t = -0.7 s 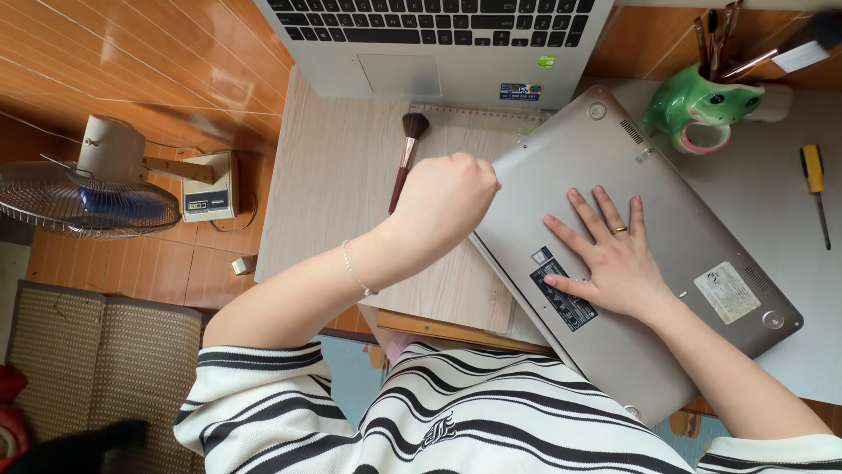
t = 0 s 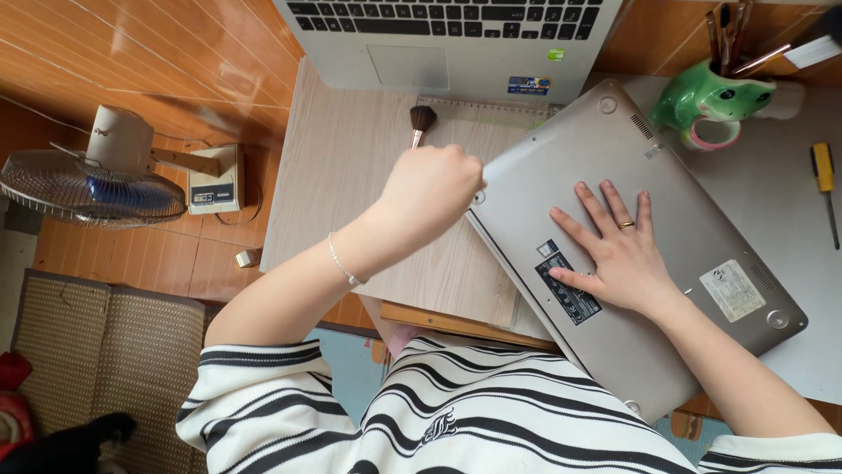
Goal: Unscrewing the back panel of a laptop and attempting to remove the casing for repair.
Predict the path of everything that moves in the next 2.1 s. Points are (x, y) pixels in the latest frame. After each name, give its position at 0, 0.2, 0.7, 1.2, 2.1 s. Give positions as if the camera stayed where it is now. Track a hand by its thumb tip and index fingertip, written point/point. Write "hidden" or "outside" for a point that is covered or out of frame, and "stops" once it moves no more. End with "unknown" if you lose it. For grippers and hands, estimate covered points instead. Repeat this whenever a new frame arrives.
small yellow-handled precision screwdriver: (482, 184) (458, 185) (406, 187) (417, 181) (414, 186)
black curved-tip tweezers: hidden (423, 215) (423, 215) (423, 215) (399, 221)
left hand: (475, 186)/(463, 183) (463, 173)/(429, 187) (401, 195)/(393, 192) (440, 205)/(425, 199) (407, 226)/(417, 206)

